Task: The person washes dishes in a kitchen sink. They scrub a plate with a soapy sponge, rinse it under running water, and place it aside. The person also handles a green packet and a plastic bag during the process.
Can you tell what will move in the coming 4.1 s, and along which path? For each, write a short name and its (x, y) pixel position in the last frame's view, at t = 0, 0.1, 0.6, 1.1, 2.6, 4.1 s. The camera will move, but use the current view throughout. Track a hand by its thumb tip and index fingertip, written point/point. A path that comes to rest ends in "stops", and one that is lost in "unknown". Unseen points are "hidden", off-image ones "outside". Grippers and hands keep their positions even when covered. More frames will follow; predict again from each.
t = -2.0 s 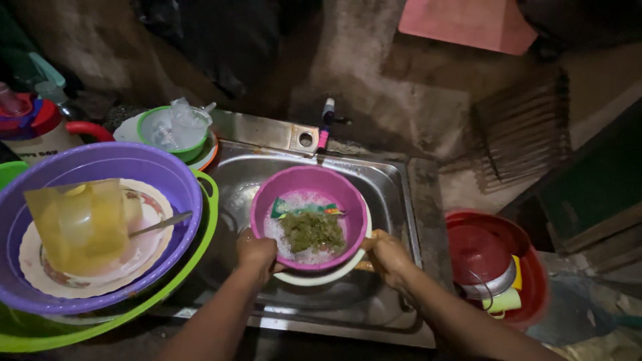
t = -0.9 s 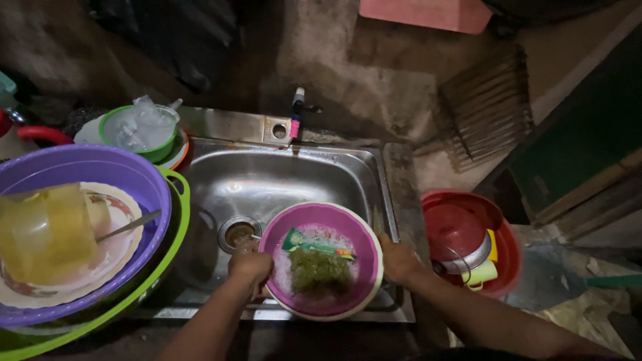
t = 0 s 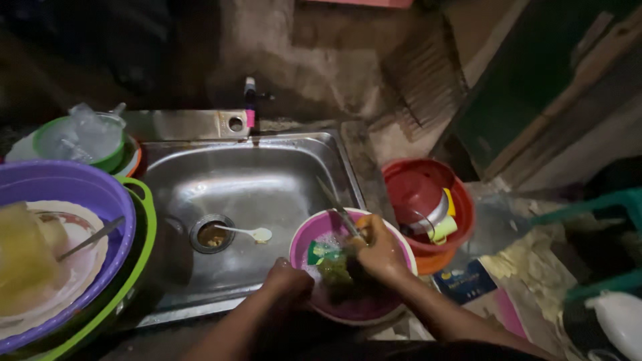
green mesh scrubber: (338, 276) (338, 276) (338, 276) (351, 288) (356, 257) (372, 252)
kitchen knife: (341, 211) (340, 216) (348, 226) (346, 257) (348, 286) (381, 291)
left hand: (307, 282)/(307, 268) (314, 293)/(316, 280) (334, 241)/(320, 246) (340, 252)/(345, 257) (341, 303)/(342, 302) (366, 309)/(355, 299)
right hand: (354, 243)/(362, 229) (352, 249)/(360, 235) (352, 259)/(362, 249) (361, 312)/(357, 288) (362, 271)/(361, 256) (392, 247)/(381, 248)

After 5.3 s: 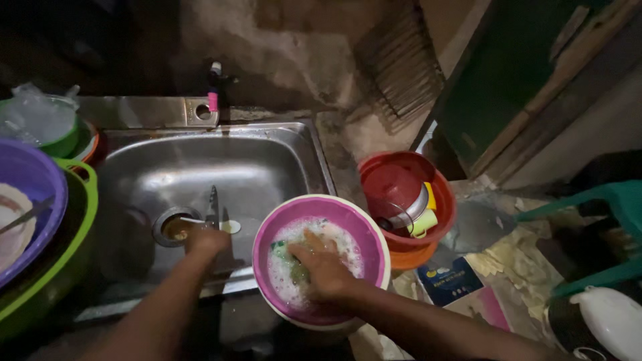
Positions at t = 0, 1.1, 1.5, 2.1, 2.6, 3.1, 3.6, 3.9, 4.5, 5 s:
green mesh scrubber: (303, 269) (303, 228) (307, 228) (325, 208) (328, 198) (349, 191) (352, 175) (344, 185) (349, 192) (341, 180)
kitchen knife: (213, 213) (225, 197) (221, 206) stops
white plastic spoon: (209, 223) (209, 223) (208, 230) (208, 244) (300, 181) (315, 192) (327, 182) (335, 176) (344, 179) (322, 185)
left hand: (225, 235)/(217, 234) (229, 230)/(229, 224) (210, 258)/(206, 257) (208, 262)/(199, 267) (296, 195)/(304, 184) (310, 194)/(320, 186) (346, 192)/(355, 194) (333, 189)/(339, 190) (336, 202)/(338, 210) (327, 174)/(325, 181)
right hand: (302, 293)/(288, 247) (309, 238)/(302, 210) (309, 243)/(305, 215) (330, 222)/(318, 193) (335, 183)/(328, 178) (348, 193)/(344, 188) (339, 170)/(336, 175) (345, 167)/(337, 172) (339, 175)/(329, 181) (329, 193)/(333, 187)

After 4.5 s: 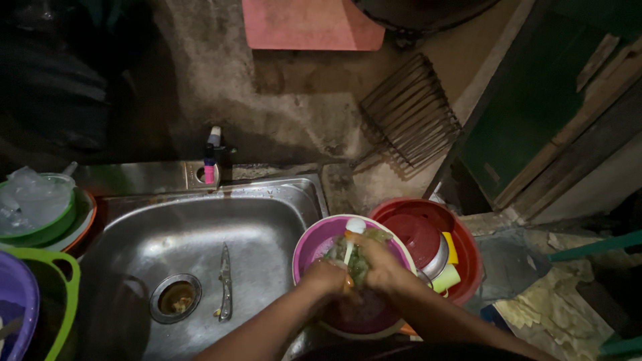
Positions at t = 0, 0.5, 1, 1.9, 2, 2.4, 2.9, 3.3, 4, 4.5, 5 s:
green mesh scrubber: (357, 256) (347, 247) (338, 232) (334, 243) (335, 239) (339, 236) (340, 238) (338, 226) (330, 212) (342, 210) (306, 213)
white plastic spoon: (351, 242) (328, 252) (310, 279) (236, 299) (235, 303) (240, 307) (221, 320) stops
left hand: (344, 267)/(347, 275) (333, 239)/(332, 245) (335, 259)/(340, 261) (246, 298)/(247, 298) (247, 313)/(245, 312) (233, 318)/(232, 318) (221, 272)/(216, 257) (176, 266)/(170, 251) (330, 195)/(335, 196) (333, 195)/(336, 204) (279, 181)/(284, 184)
right hand: (346, 237)/(336, 244) (335, 263)/(339, 255) (333, 234)/(330, 231) (349, 257)/(336, 231) (342, 253)/(337, 231) (338, 243)/(343, 228) (336, 212)/(332, 212) (350, 211)/(332, 204) (334, 188)/(321, 196) (337, 189)/(333, 199) (308, 183)/(292, 184)

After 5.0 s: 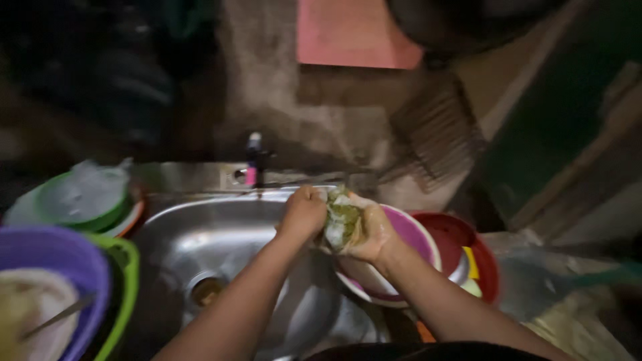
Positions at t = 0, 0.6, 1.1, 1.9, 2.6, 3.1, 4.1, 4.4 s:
green mesh scrubber: (341, 221) (177, 248) (134, 231) (223, 203) (295, 201) (272, 198) (259, 192) (251, 210)
translucent yellow plastic pitcher: (12, 316) outside outside (191, 252) (235, 226) (211, 223) (196, 231) (174, 220)
left hand: (317, 189)/(319, 192) (26, 300)/outside outside (197, 218)/(204, 202) (218, 198)/(224, 203) (245, 201)/(203, 189) (184, 205)/(227, 198) (170, 198)/(208, 188)
right hand: (346, 192)/(332, 192) (188, 226)/(159, 230) (142, 186)/(111, 204) (227, 202)/(239, 195) (274, 185)/(254, 196) (273, 185)/(272, 190) (258, 189)/(253, 189) (252, 196)/(244, 197)

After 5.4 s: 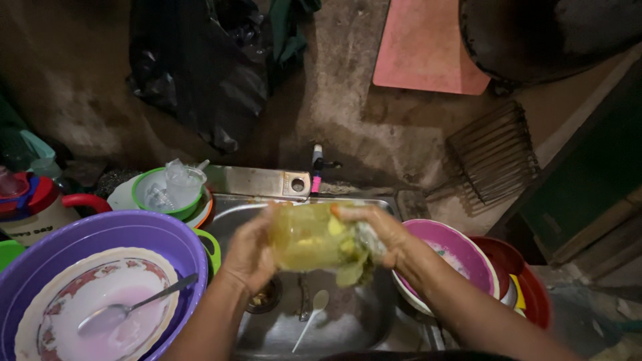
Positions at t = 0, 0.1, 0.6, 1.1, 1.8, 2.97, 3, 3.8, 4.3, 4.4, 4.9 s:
green mesh scrubber: (362, 251) (360, 251) (319, 223) (336, 222) (335, 219) (332, 205) (332, 205) (330, 217) (348, 221) (340, 240) (326, 263)
translucent yellow plastic pitcher: (313, 237) (312, 236) (326, 208) (317, 221) (317, 222) (299, 229) (297, 229) (296, 229) (285, 231) (289, 231) (308, 282)
left hand: (273, 202)/(297, 202) (290, 212)/(295, 201) (308, 184)/(329, 206) (303, 205)/(307, 196) (294, 199)/(305, 194) (282, 201)/(284, 217) (281, 202)/(283, 219) (289, 204)/(245, 209) (263, 204)/(253, 217) (262, 211)/(272, 219) (258, 242)/(260, 244)
right hand: (338, 209)/(326, 217) (344, 195)/(321, 217) (313, 268)/(303, 239) (339, 167)/(309, 191) (331, 174)/(312, 193) (302, 218)/(322, 203) (303, 218)/(319, 195) (323, 224)/(326, 211) (325, 218)/(336, 213) (319, 225)/(322, 227) (318, 276)/(328, 267)

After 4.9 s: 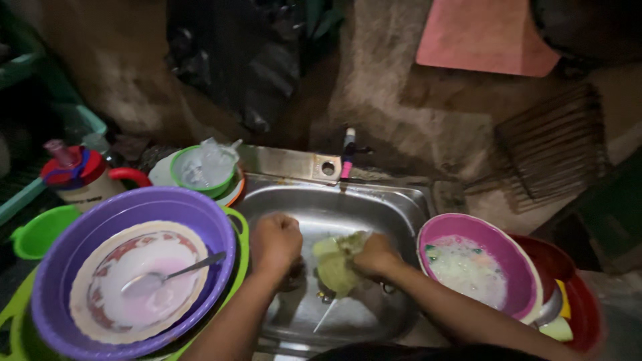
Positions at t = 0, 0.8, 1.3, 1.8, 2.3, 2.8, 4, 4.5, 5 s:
green mesh scrubber: (356, 248) (362, 282) (356, 246) (334, 191) (358, 214) (363, 228) (378, 303) (343, 263) (354, 276)
translucent yellow plastic pitcher: (337, 265) (335, 310) (338, 305) stops
metal spoon: (171, 276) (168, 280) (164, 234) (255, 231) (354, 228) (348, 247) hidden hidden hidden
floral-rimmed deep plate: (139, 282) (139, 282) (139, 282) (139, 282) (139, 282) (139, 282) (139, 282) (151, 276) (173, 270)
left hand: (290, 222)/(292, 224) (198, 271)/(196, 283) (181, 247)/(192, 246) (325, 238)/(337, 227) (342, 247)/(353, 251) (343, 250)/(352, 260) (205, 238)/(204, 237) (138, 263)/(107, 250) (137, 270)/(132, 271)
right hand: (347, 260)/(358, 252) (347, 277)/(355, 280) (345, 215)/(345, 220) (321, 187)/(329, 190) (364, 188)/(354, 194) (361, 205)/(354, 209) (369, 277)/(366, 284) (336, 235)/(341, 241) (345, 253)/(346, 259)

